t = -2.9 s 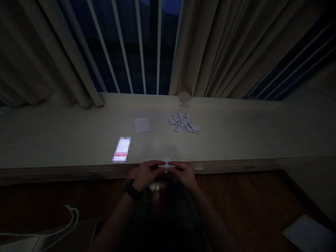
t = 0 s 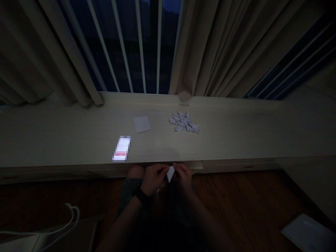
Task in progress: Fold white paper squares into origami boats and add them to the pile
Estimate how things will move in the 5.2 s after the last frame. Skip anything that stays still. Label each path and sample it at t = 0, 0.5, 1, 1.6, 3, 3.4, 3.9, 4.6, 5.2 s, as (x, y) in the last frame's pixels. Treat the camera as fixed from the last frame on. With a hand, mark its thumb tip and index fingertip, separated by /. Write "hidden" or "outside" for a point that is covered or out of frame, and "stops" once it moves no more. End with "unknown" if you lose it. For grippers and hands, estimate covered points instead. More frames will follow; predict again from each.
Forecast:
folded white origami paper: (171, 174) (169, 168) (168, 165) (169, 170) (162, 168) (162, 171) (165, 161) (165, 165) (165, 164)
left hand: (168, 168)/(171, 168) (165, 165)/(167, 164) (164, 164)/(166, 163) (166, 166)/(169, 165) (162, 160)/(161, 165) (162, 163)/(160, 166) (163, 163)/(162, 157) (164, 166)/(166, 162) (165, 168)/(166, 162)
right hand: (175, 164)/(173, 172) (169, 169)/(171, 176) (167, 172)/(168, 178) (171, 161)/(172, 166) (164, 169)/(164, 169) (163, 173)/(164, 174) (168, 166)/(166, 165) (168, 170)/(165, 172) (167, 171)/(167, 172)

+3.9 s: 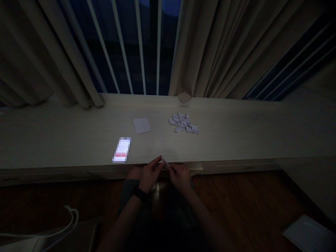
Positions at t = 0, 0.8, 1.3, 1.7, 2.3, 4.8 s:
folded white origami paper: (165, 162) (165, 166) (164, 165) (164, 165) (166, 166) (169, 171)
left hand: (163, 164)/(162, 158) (164, 167)/(166, 163) (165, 169)/(166, 163) (166, 170)/(167, 162) (163, 169)/(165, 159) (169, 174)/(167, 172)
right hand: (167, 167)/(165, 166) (168, 171)/(165, 173) stops

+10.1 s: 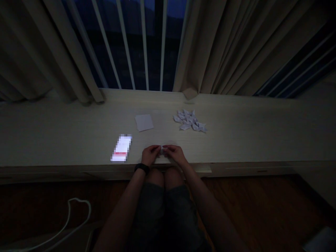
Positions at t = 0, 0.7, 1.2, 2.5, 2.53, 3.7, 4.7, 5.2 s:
left hand: (161, 148)/(161, 147) (162, 148)/(162, 148) (162, 147)/(162, 149) (162, 149)/(161, 148) (162, 149)/(161, 148) (160, 157)/(163, 152) (161, 146)/(158, 148) (163, 149)/(161, 150)
right hand: (165, 149)/(163, 147) (165, 148)/(162, 148) (165, 148)/(163, 148) (165, 150)/(162, 147) (165, 150)/(162, 147) (167, 152)/(164, 152) (163, 150)/(163, 153) (166, 150)/(167, 154)

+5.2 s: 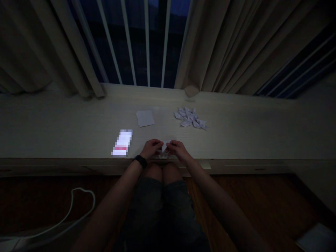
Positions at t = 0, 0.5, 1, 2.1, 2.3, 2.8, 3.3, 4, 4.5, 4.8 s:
left hand: (164, 143)/(162, 145) (163, 143)/(161, 144) (165, 146)/(165, 144) (165, 149)/(163, 146) (165, 150)/(161, 144) (163, 149)/(166, 147) (162, 151)/(165, 150) stops
right hand: (167, 144)/(168, 148) (165, 145)/(165, 148) (166, 146)/(165, 147) (166, 149)/(170, 145) stops

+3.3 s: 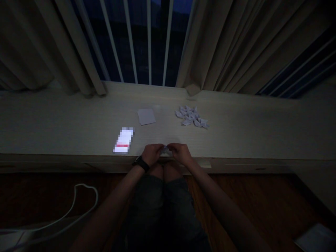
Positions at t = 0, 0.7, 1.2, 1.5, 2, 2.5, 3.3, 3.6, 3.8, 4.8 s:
left hand: (162, 149)/(165, 148) (162, 148)/(162, 143) (158, 148)/(162, 147) (160, 148)/(163, 146) (165, 146)/(166, 144) (165, 142)/(166, 144) (166, 145)/(165, 146) (164, 142)/(164, 142) (162, 143)/(164, 142) (163, 151)/(166, 145)
right hand: (172, 149)/(166, 147) (171, 147)/(167, 143) (170, 149)/(167, 146) (170, 149)/(169, 145) (169, 148)/(168, 143) (169, 147)/(168, 143) (167, 146)/(168, 146) (167, 142)/(167, 143) (170, 142)/(168, 142) (170, 153)/(169, 146)

